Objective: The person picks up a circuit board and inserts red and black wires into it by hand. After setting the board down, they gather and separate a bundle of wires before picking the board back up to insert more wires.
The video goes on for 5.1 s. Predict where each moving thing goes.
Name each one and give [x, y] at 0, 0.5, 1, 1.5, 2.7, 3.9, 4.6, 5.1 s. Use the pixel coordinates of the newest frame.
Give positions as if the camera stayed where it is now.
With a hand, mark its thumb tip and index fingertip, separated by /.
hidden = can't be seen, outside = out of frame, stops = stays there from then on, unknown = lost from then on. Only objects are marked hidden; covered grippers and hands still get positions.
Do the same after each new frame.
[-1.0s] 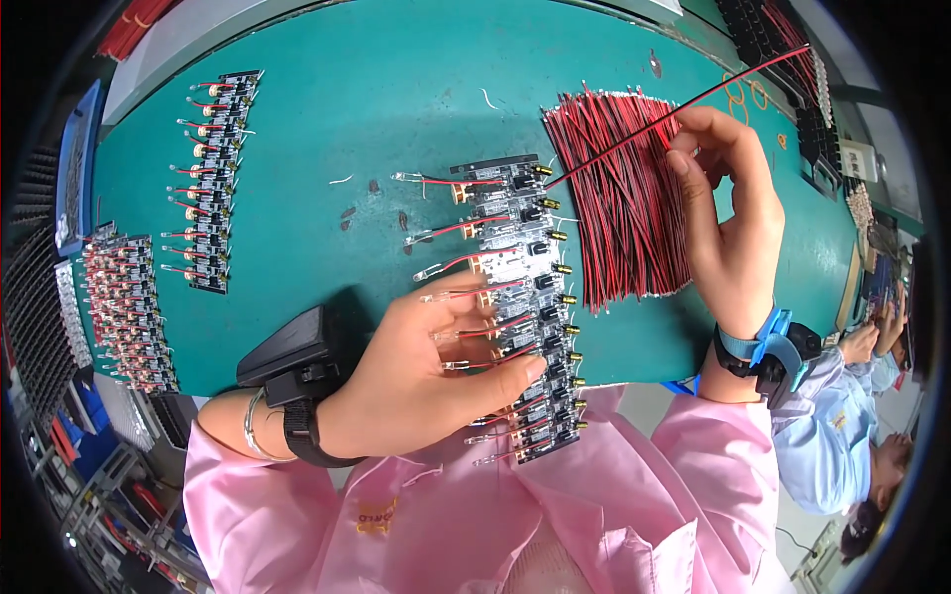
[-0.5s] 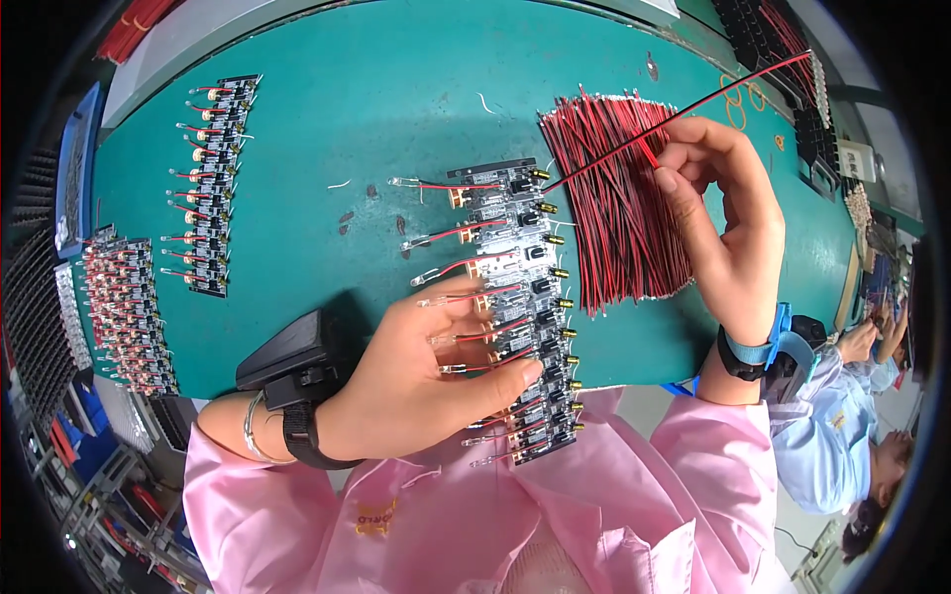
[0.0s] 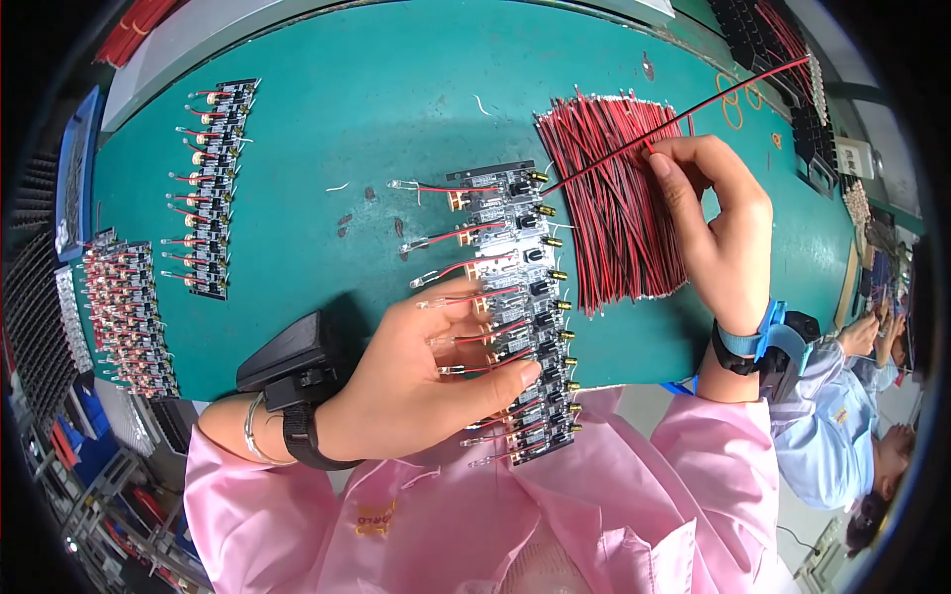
red and black wire: hidden hidden hidden hidden [768, 241] [707, 225] stops
right hand: [666, 168]/[667, 155] [674, 163]/[675, 152] [660, 174]/[660, 151] [666, 166]/[668, 157] [738, 194]/[738, 150] [603, 240]/[611, 218] stops

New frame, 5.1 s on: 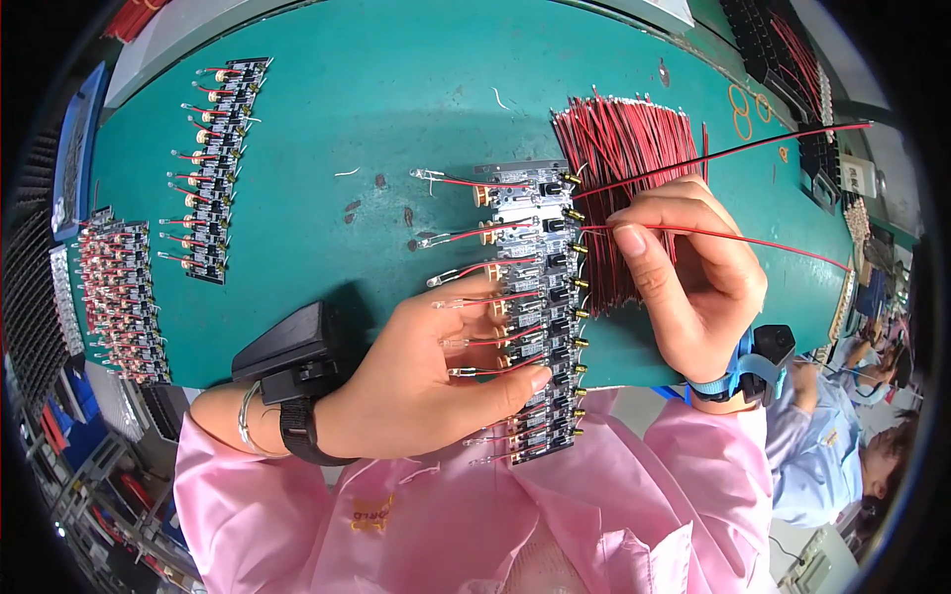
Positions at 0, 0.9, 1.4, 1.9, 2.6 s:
red and black wire: [719, 235] [718, 226] [715, 264] [713, 298] [714, 298]
right hand: [616, 236]/[630, 219] [610, 239]/[623, 223] [608, 247]/[624, 229] [609, 248]/[625, 237] [607, 257]/[622, 249]

